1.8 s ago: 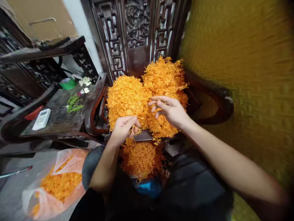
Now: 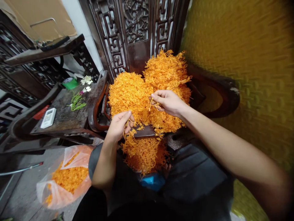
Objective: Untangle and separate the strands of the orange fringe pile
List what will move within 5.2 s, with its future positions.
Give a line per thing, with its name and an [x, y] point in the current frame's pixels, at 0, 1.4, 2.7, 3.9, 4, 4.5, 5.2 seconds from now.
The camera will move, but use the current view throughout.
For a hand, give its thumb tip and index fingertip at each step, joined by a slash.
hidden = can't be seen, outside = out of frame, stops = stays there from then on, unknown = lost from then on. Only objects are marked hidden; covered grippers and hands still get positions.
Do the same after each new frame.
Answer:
orange fringe sprig: [130, 134] [118, 154] [119, 140] [147, 137] [150, 137] [157, 138] [145, 121]
left hand: [132, 111]/[134, 121] [148, 153]/[134, 149] [133, 125]/[128, 132] [136, 125]/[136, 117] [136, 125]/[137, 119] [147, 124]/[143, 124] [139, 112]/[133, 110]
right hand: [150, 94]/[154, 99] [125, 72]/[127, 72] [120, 88]/[123, 80] [146, 124]/[147, 127] [146, 128]/[150, 132] [145, 135]/[158, 136] [148, 117]/[152, 93]

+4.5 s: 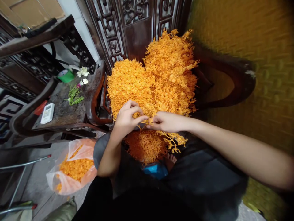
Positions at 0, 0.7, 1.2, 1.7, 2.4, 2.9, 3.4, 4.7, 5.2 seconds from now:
orange fringe sprig: [158, 130] [146, 113] [148, 125] [134, 129] [146, 114] [152, 117] [140, 127] [97, 126] [68, 139]
left hand: [148, 116]/[143, 116] [138, 103]/[132, 102] [142, 104]/[136, 108] [135, 103]/[130, 107] [148, 115]/[138, 110] [151, 116]/[141, 111] [149, 113]/[137, 110] [72, 112]/[67, 120] [61, 112]/[58, 120]
right hand: [146, 128]/[160, 127] [148, 109]/[153, 82] [151, 98]/[149, 100] [161, 91]/[158, 88] [159, 80]/[162, 90] [146, 101]/[149, 103] [172, 71]/[179, 81] [128, 55]/[131, 57] [121, 37]/[122, 38]

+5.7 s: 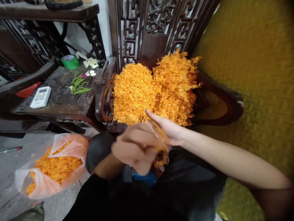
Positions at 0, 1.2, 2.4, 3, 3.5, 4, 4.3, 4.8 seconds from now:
orange fringe sprig: [158, 140] [165, 117] [166, 118] [160, 120] [160, 119] [140, 109] [135, 107] [135, 112]
left hand: [172, 137]/[155, 140] [158, 106]/[155, 114] [166, 118]/[157, 111] [163, 116]/[156, 111] [162, 117]/[158, 116] [141, 100]/[131, 97] [133, 97]/[121, 95] [133, 102]/[124, 98]
right hand: [146, 111]/[143, 134] [171, 115]/[171, 116] [186, 92]/[175, 97] [166, 107]/[173, 85] [179, 93]/[169, 89] [163, 89]/[152, 95] [155, 96]/[154, 105] [186, 70]/[183, 78]

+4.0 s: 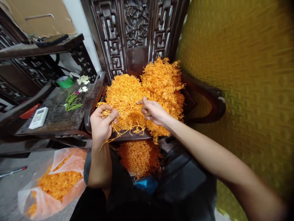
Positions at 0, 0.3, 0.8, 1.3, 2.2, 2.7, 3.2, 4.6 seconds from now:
orange fringe sprig: [123, 119] [116, 118] [115, 123] [115, 122] [107, 126] [120, 125] [120, 125] [129, 122]
left hand: [120, 112]/[111, 110] [111, 110]/[102, 110] [111, 115]/[104, 112] [112, 114]/[106, 113] [108, 120]/[102, 119] [120, 121]/[114, 119] [121, 121]/[116, 119] [129, 121]/[123, 118]
right hand: [141, 98]/[136, 104] [132, 106]/[136, 114] [163, 77]/[161, 85] [126, 95]/[133, 106] [140, 95]/[144, 100] [129, 106]/[131, 112] [140, 99]/[143, 100] [143, 94]/[145, 104]

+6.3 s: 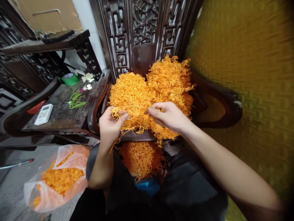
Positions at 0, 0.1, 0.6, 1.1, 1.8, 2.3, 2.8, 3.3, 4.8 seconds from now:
orange fringe sprig: [128, 120] [130, 120] [129, 125] [138, 123] [120, 127] [117, 121] [120, 111] [132, 122] [140, 134]
left hand: [128, 115]/[123, 112] [132, 116]/[126, 112] [128, 108]/[127, 110] [137, 112]/[136, 115] [123, 108]/[119, 114] [121, 107]/[120, 110] [124, 114]/[122, 103] [135, 122]/[133, 109] [147, 130]/[143, 109]
right hand: [145, 110]/[145, 113] [140, 115]/[145, 119] [134, 125]/[142, 128] [143, 113]/[143, 107] [166, 96]/[171, 103] [136, 81]/[137, 82] [127, 67]/[130, 64] [140, 105]/[141, 104] [145, 124]/[144, 123]

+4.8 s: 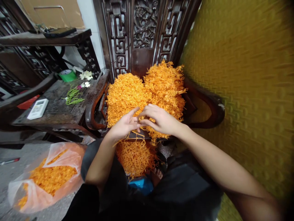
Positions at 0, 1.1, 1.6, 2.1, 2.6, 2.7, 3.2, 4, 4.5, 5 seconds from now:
orange fringe sprig: [137, 130] [123, 123] [114, 123] [138, 145] hidden hidden hidden hidden hidden hidden
orange fringe sprig: hidden hidden hidden hidden hidden hidden [191, 108] [183, 102] [229, 103] [230, 117]
left hand: [143, 126]/[140, 107] [120, 123]/[129, 115] [116, 116]/[123, 110] [135, 142]/[144, 146] unknown
right hand: [142, 120]/[140, 120] [136, 80]/[137, 81] [122, 85]/[125, 79] [155, 93]/[156, 94] [174, 126]/[173, 122] [179, 121]/[178, 119] [201, 98]/[194, 97] [196, 98]/[188, 96] [244, 85]/[223, 81] [227, 93]/[217, 87]

